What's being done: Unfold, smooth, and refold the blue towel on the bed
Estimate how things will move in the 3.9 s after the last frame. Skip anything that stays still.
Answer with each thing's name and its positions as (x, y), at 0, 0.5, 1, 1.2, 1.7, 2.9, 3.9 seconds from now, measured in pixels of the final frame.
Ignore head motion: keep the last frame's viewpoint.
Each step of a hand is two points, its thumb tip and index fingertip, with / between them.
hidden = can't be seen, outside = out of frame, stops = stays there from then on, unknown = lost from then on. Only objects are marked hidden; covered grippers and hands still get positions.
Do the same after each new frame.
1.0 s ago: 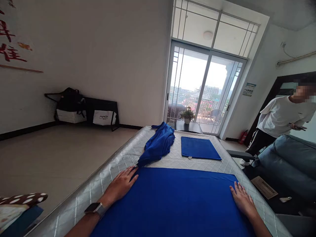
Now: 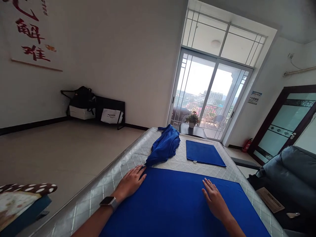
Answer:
right hand: (203, 190)/(203, 181) (167, 183)/(172, 173) (223, 189)/(223, 182) (234, 191)/(232, 185) (215, 186)/(217, 177) (212, 210)/(214, 195) (173, 218)/(175, 197)

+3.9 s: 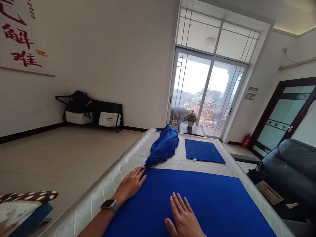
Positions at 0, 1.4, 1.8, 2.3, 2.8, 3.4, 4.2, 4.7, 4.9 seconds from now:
right hand: (174, 216)/(175, 195) (238, 221)/(236, 210) (177, 195)/(178, 182) (150, 182)/(154, 172) (194, 184)/(194, 173) (231, 186)/(229, 178) (195, 185)/(190, 185) (145, 180)/(147, 171) (146, 181)/(148, 171)

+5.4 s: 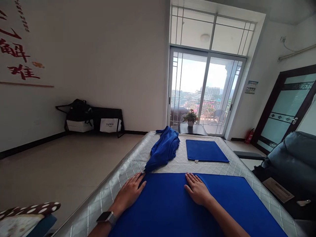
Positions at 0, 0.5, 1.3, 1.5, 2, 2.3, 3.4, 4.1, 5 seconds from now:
right hand: (185, 186)/(185, 174) (232, 185)/(233, 176) (224, 184)/(220, 175) (182, 194)/(178, 182) (144, 207)/(150, 187) (173, 200)/(177, 184) (220, 191)/(221, 181) (151, 194)/(157, 180) (238, 185)/(238, 178)

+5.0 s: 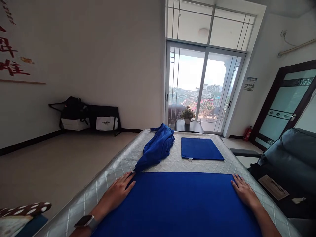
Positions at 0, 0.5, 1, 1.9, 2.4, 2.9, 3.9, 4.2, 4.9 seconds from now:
right hand: (232, 183)/(233, 176) (212, 183)/(212, 174) (128, 206)/(140, 186) (233, 193)/(235, 184) (228, 187)/(231, 178) (115, 235)/(129, 205) outside/(245, 217) unknown

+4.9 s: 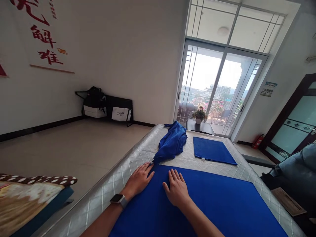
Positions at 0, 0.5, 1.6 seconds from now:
left hand: (154, 173)/(153, 165) (154, 172)/(154, 164) (148, 164)/(153, 163)
right hand: (165, 183)/(169, 171) (200, 183)/(203, 173) (249, 188)/(249, 183)

